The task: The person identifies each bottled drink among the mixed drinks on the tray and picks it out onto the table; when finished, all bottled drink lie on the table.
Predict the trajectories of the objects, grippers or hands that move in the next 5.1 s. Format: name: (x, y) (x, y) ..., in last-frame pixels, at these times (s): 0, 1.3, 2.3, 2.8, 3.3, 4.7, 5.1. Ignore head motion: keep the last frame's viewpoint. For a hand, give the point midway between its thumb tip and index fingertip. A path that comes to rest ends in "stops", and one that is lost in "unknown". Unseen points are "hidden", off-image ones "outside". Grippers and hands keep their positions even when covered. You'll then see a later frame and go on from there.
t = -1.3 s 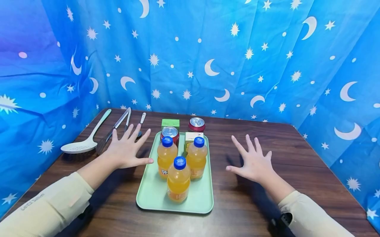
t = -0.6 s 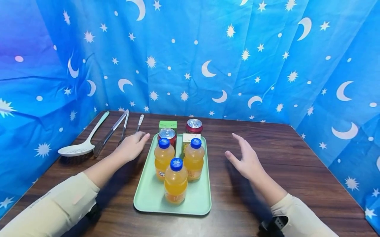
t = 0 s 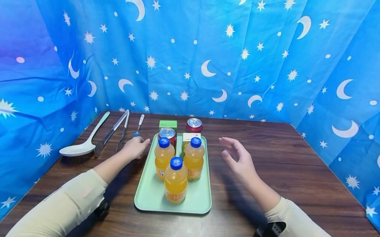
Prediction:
left hand: (149, 140) (152, 153) stops
right hand: (225, 145) (210, 162) (197, 171) (186, 175) (180, 174) (176, 174) (181, 174)

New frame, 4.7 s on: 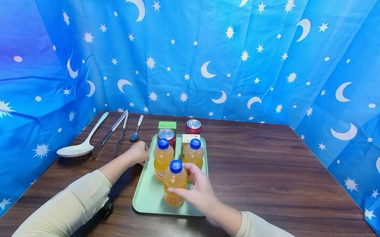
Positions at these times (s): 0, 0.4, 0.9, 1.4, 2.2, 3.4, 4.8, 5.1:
orange soda bottle with blue cap: (175, 184) (180, 183) (189, 184) (197, 183) (212, 179) (227, 159) (228, 141) (227, 139)
right hand: (176, 175) (181, 176) (190, 177) (199, 176) (215, 173) (231, 152) (231, 134) (230, 133)

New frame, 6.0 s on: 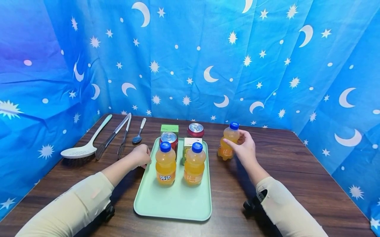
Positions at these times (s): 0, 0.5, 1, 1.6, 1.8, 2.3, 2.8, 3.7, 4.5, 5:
right hand: (233, 135) (238, 138) (241, 141) (244, 145) (244, 145) (240, 149) (235, 152) (218, 155) (204, 157) (201, 157)

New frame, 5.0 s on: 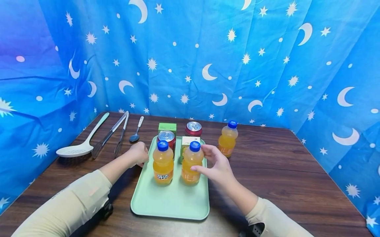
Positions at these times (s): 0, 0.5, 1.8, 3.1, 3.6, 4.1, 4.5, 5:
orange soda bottle with blue cap: (192, 163) (192, 164) (195, 165) (210, 170) (217, 167) (223, 164) (230, 160) (232, 160)
right hand: (199, 156) (196, 157) (198, 158) (214, 163) (223, 161) (229, 158) (236, 152) (238, 153)

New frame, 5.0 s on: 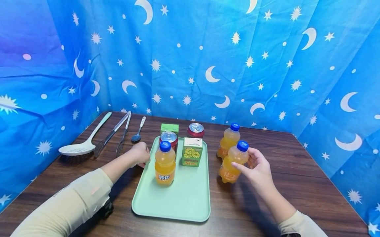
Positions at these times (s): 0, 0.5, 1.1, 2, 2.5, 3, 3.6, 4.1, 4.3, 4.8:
right hand: (240, 156) (241, 155) (239, 155) (242, 157) (250, 159) (254, 164) (255, 167) (256, 170) (255, 170) (250, 173)

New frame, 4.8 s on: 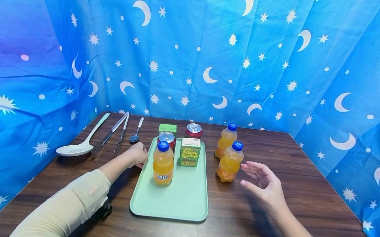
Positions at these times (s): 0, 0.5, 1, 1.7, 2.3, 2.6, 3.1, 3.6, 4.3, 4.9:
right hand: (248, 172) (241, 175) (235, 177) (228, 175) (223, 173) (219, 172) (212, 171) (205, 170) (197, 169) (191, 167)

